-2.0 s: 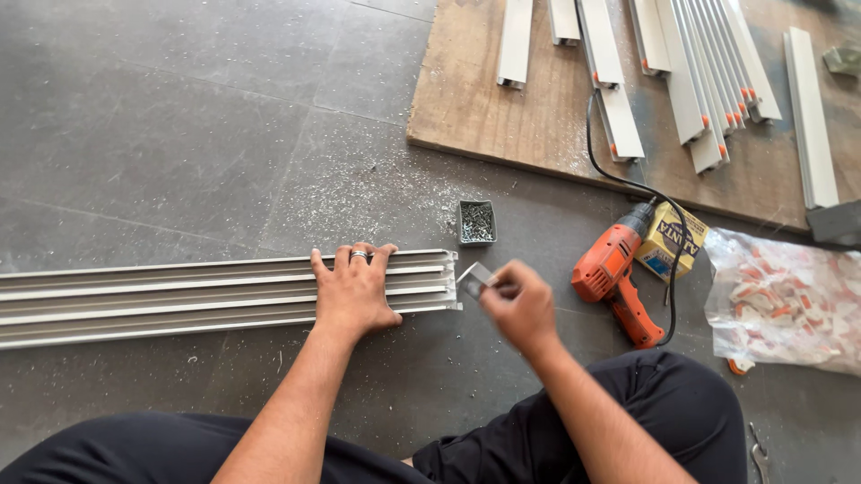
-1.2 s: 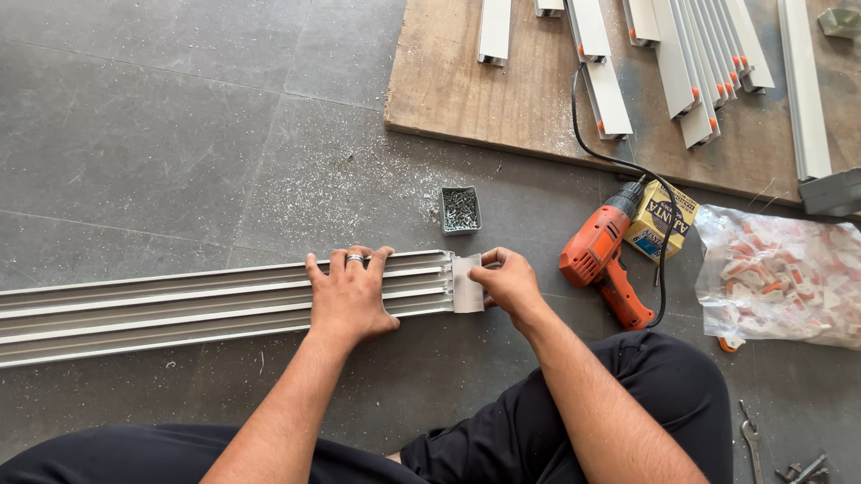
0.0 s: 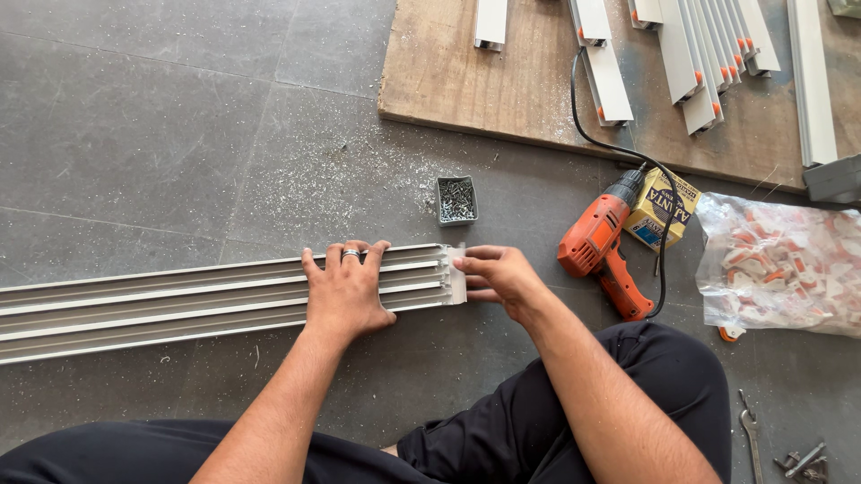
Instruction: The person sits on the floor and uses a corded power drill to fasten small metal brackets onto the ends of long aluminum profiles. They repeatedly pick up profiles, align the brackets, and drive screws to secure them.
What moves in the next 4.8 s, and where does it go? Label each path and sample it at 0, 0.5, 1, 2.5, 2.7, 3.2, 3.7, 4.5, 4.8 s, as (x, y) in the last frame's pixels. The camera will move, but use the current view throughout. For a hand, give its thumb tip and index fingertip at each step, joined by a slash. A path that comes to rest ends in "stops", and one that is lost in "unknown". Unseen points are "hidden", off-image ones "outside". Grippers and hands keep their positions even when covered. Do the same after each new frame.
long grooved aluminum profile: (226, 301) (223, 301) (223, 301) (266, 296) (270, 290) (286, 290) (294, 279) (264, 290) (248, 293)
left hand: (387, 321)/(380, 243) (390, 322)/(381, 242) (450, 323)/(426, 239) (454, 316)/(443, 240) stops
right hand: (456, 261)/(459, 256) (450, 261)/(448, 259) (450, 263)/(444, 262) (448, 263)/(443, 262) (449, 258)/(442, 261) (525, 219)/(543, 206) (616, 191)/(644, 172) (544, 221)/(547, 214) (468, 285)/(458, 271)

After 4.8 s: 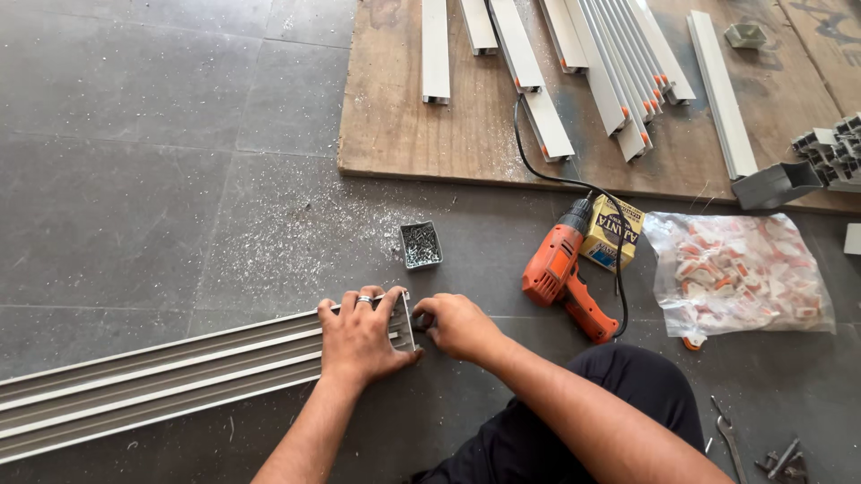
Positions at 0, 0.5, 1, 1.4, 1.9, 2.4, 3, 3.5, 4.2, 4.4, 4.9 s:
long grooved aluminum profile: (202, 374) (193, 372) (184, 383) (192, 381) (199, 377) (196, 378) (192, 375) (194, 373) (196, 375) (194, 376) (188, 378)
orange corded power drill: (554, 262) (554, 262) (554, 262) (554, 262) (554, 262) (554, 262) (554, 262) (554, 262) (515, 301) (508, 308) (509, 306)
right hand: (432, 327)/(421, 313) (427, 323)/(416, 314) (430, 326)/(418, 312) (442, 321)/(434, 310) (440, 319)/(432, 310) (451, 294)/(437, 284) (437, 312)/(430, 298) (442, 287)/(435, 276) (496, 293)/(500, 243) (472, 267)/(481, 236) (456, 207)/(452, 202)

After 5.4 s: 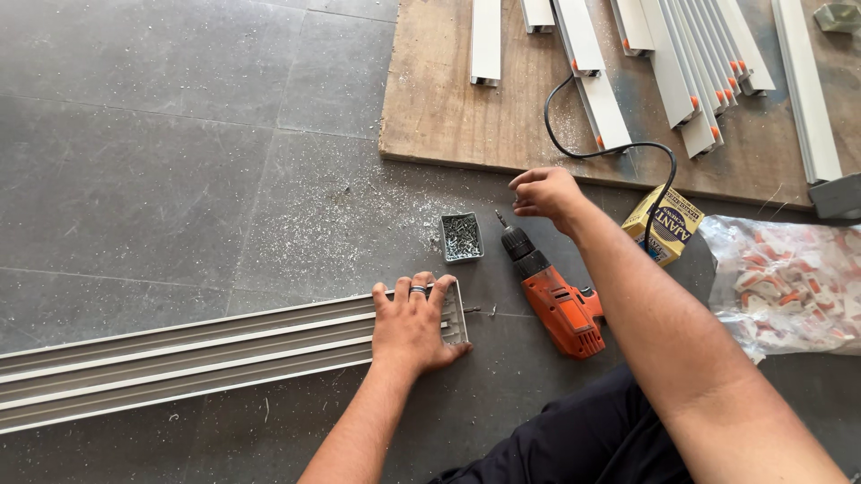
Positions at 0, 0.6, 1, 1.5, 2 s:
right hand: (519, 193)/(512, 189) (495, 203)/(489, 194) (508, 205)/(502, 197) (612, 335)/(568, 283) (595, 298)/(585, 267)

